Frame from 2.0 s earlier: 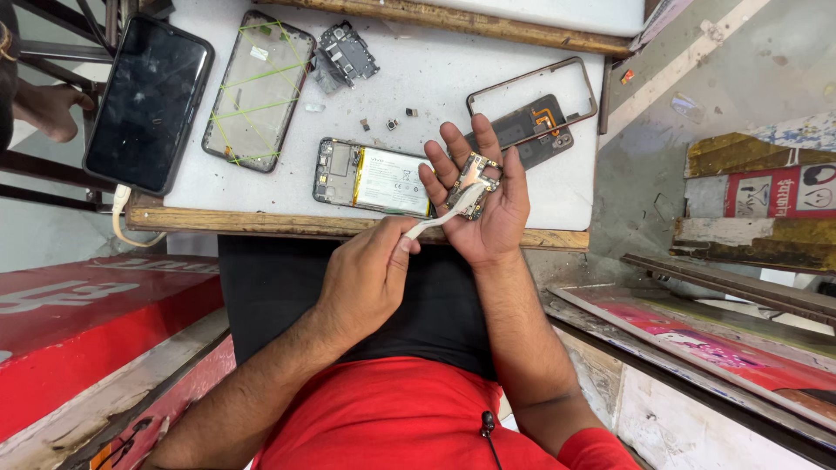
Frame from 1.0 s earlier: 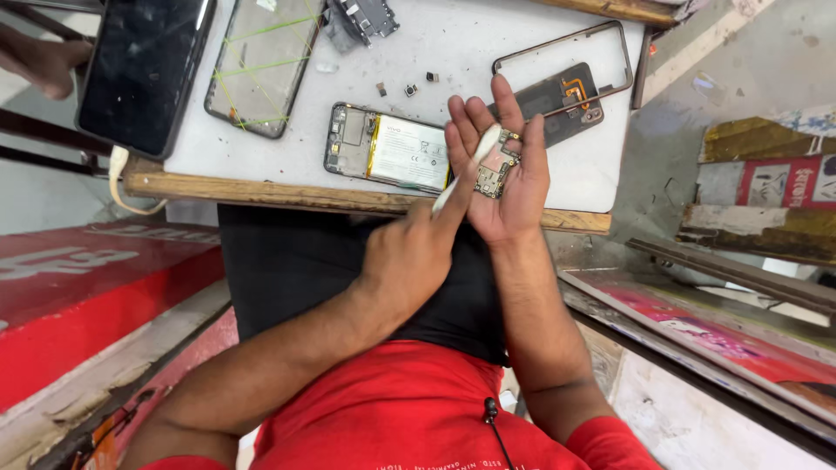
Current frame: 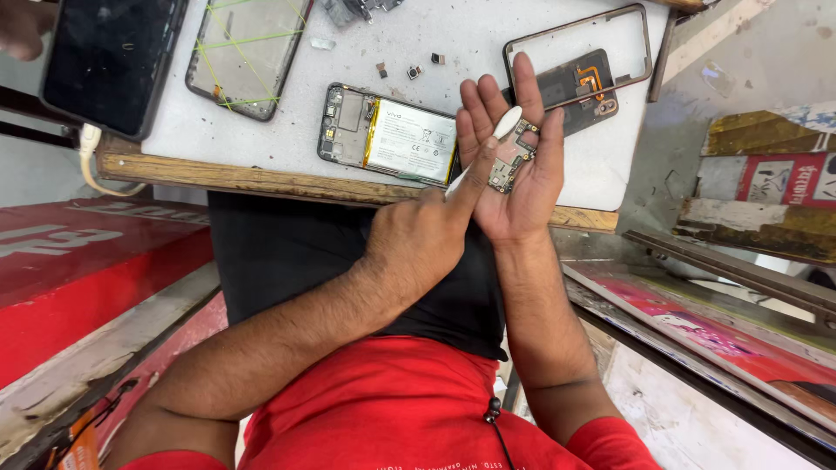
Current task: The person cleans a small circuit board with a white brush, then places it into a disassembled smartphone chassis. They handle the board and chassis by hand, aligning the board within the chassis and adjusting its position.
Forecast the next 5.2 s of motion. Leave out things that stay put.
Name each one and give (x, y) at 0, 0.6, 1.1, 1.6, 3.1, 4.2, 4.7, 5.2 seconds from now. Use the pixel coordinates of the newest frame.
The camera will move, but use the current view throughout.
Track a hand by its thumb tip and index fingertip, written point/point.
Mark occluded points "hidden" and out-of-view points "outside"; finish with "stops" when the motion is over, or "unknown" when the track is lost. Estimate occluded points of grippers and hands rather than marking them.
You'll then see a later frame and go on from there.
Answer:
small circuit board: (512, 155) (517, 152) (519, 154) (514, 156) (510, 169) (512, 178) (533, 186) (486, 202)
white brush: (479, 159) (444, 219) (477, 218) (475, 218) (487, 190) (468, 236) (435, 236) (444, 173)
left hand: (450, 218)/(486, 159) (413, 260)/(442, 210) (441, 245)/(482, 215) (442, 241)/(485, 209) (452, 252)/(483, 209) (441, 265)/(480, 219) (411, 266)/(411, 235) (453, 216)/(439, 183)
right hand: (562, 113)/(521, 62) (576, 114)/(554, 71) (575, 120)/(547, 131) (579, 120)/(545, 126) (576, 144)/(527, 149) (588, 148)/(538, 146) (598, 159)/(581, 136) (535, 191)/(542, 156)

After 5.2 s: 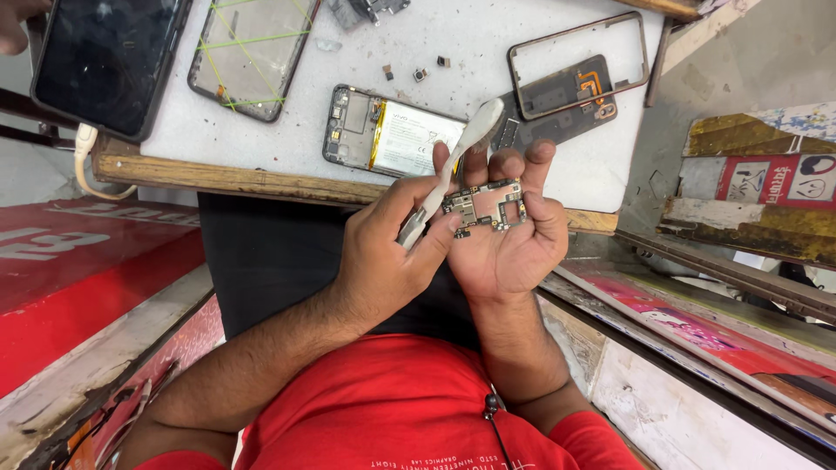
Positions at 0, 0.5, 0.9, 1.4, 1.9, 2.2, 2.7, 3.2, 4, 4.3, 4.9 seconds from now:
small circuit board: (486, 208) (493, 228) (513, 268) (489, 221) (494, 181) (496, 183) (510, 192) (509, 191) (497, 176) (490, 167) (483, 146)
white brush: (444, 179) (446, 202) (444, 272) (443, 183) (447, 199) (458, 226) (456, 215) (473, 234) (474, 198) (470, 190) (465, 182)
left hand: (453, 222)/(439, 189) (458, 246)/(439, 209) (465, 290)/(449, 257) (437, 232)/(429, 185) (414, 250)/(448, 200) (416, 259)/(463, 223) (425, 255)/(467, 228) (427, 264)/(473, 229) (430, 254)/(473, 214) (438, 244)/(473, 199) (428, 241)/(467, 195)
right hand: (535, 196)/(541, 161) (598, 200)/(557, 133) (632, 238)/(588, 170) (548, 208)/(522, 196) (559, 161)/(540, 150) (540, 152)/(537, 145) (581, 155)/(559, 146) (592, 164)/(559, 136) (584, 147)/(546, 119) (572, 133)/(533, 96) (575, 110)/(526, 71)

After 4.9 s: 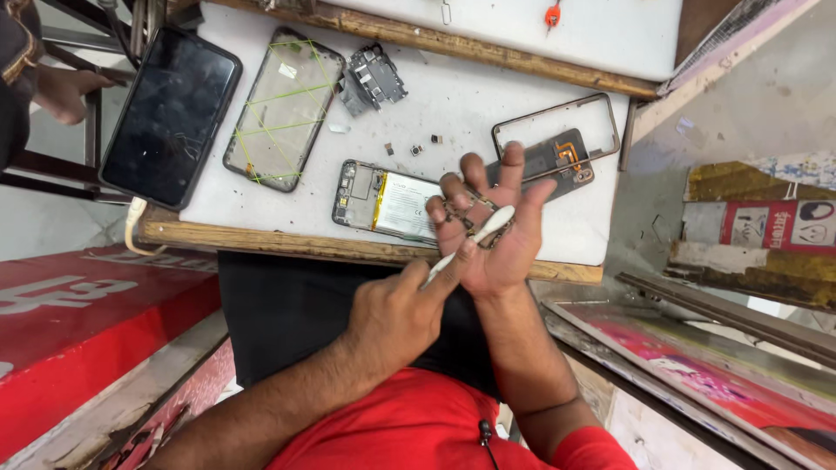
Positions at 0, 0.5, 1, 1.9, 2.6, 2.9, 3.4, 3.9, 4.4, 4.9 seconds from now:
small circuit board: (478, 217) (474, 222) (490, 230) (486, 237) (482, 240) (480, 234) (481, 231) (478, 223) (472, 215) (486, 235)
white brush: (465, 247) (466, 263) (465, 281) (442, 267) (445, 270) (452, 265) (440, 255) (440, 243) (470, 248) (452, 233)
left hand: (433, 299)/(466, 259) (439, 311)/(471, 267) (431, 307)/(472, 268) (416, 301)/(447, 263) (421, 294)/(448, 258) (422, 294)/(456, 258) (413, 288)/(448, 256) (421, 279)/(449, 241) (441, 285)/(473, 246) (424, 275)/(455, 236)
right hand: (556, 187)/(512, 156) (564, 192)/(512, 160) (571, 200)/(524, 179) (554, 207)/(516, 181) (552, 210)/(507, 184) (554, 202)/(504, 177) (552, 199)/(503, 176) (543, 182)/(491, 168) (547, 181)/(487, 155) (561, 206)/(506, 163)

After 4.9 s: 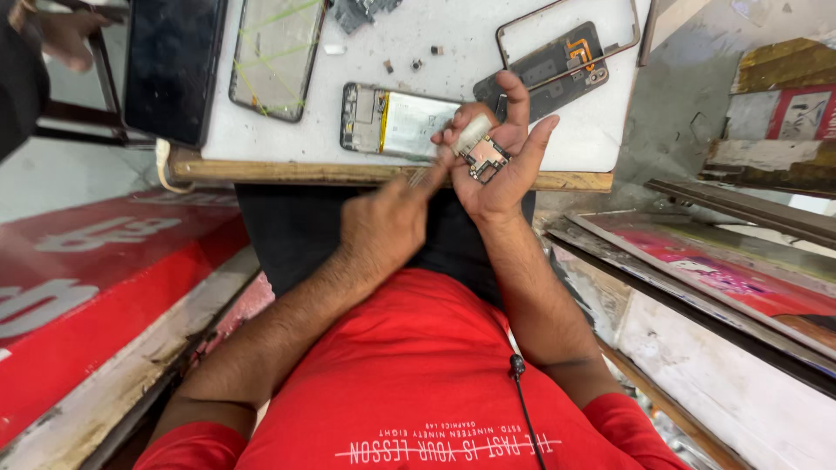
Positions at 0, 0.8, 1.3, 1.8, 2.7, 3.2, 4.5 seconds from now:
small circuit board: (482, 155) (465, 158) (469, 158) (506, 206) (420, 175) (359, 153) (370, 136)
white brush: (444, 155) (420, 165) (430, 127) (429, 30) outside outside hidden
smartphone chassis with battery: (404, 125) (404, 125) (404, 125) (404, 125) (404, 125) (394, 116) (418, 153)
left hand: (422, 199)/(449, 158) (408, 208)/(431, 162) (414, 173)/(430, 118) outside (445, 374)/(473, 365) (364, 179)/(357, 147) (366, 140)/(362, 128)
right hand: (558, 120)/(501, 77) (533, 123)/(481, 78) (540, 129)/(497, 85) (566, 175)/(524, 154) (630, 325)/(616, 283) (423, 153)/(408, 93) (427, 172)/(454, 120)

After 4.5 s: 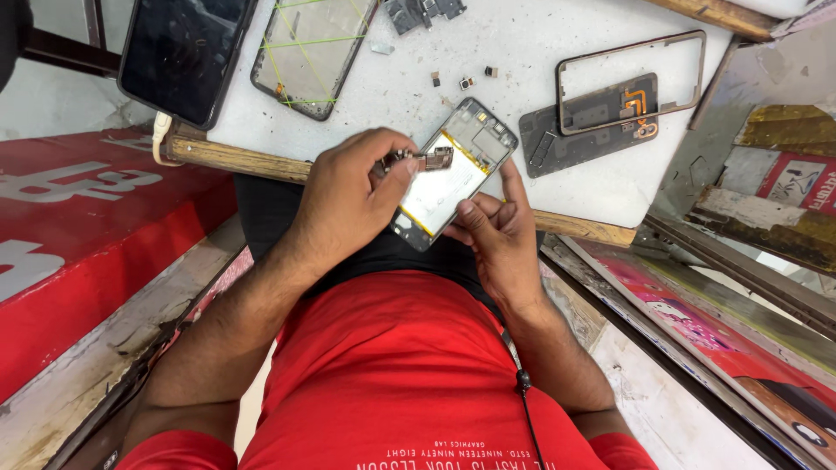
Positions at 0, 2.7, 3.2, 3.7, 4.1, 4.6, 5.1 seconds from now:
small circuit board: (418, 161) (457, 171) (457, 174) (450, 173) (448, 176) (446, 174) (442, 178)
white brush: hidden hidden hidden hidden (417, 282) (422, 192) (411, 198)
smartphone chassis with battery: (453, 174) (457, 152) stops
right hand: (464, 202)/(499, 148) (460, 187)/(475, 168) (460, 190)/(475, 171) (458, 194)/(471, 174) (449, 198)/(461, 172) (444, 197)/(457, 167) (446, 197)/(456, 168)

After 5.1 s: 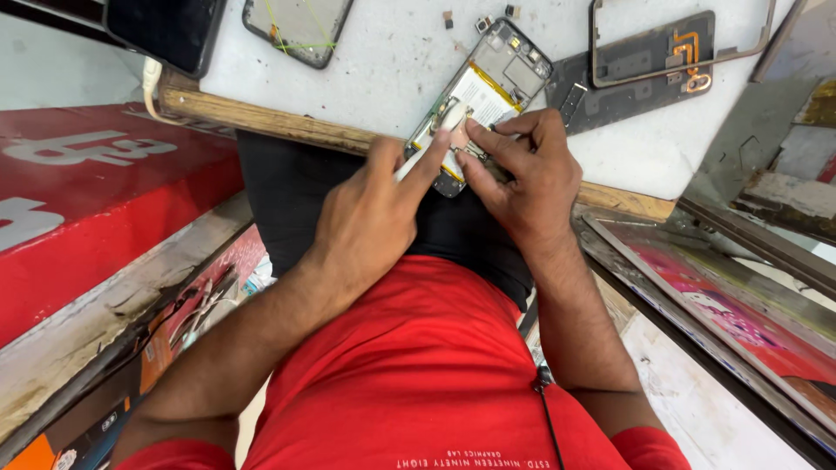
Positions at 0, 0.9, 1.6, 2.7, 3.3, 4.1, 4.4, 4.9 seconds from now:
white brush: (425, 150) (410, 178) (412, 170) (410, 176) (425, 157) (413, 180) (422, 163) (401, 175)
left hand: (408, 183)/(453, 127) (398, 201)/(442, 146) (400, 194)/(444, 137) (401, 206)/(442, 152) (395, 206)/(437, 149) (398, 211)/(442, 150) (399, 206)/(444, 150) (387, 207)/(433, 149)

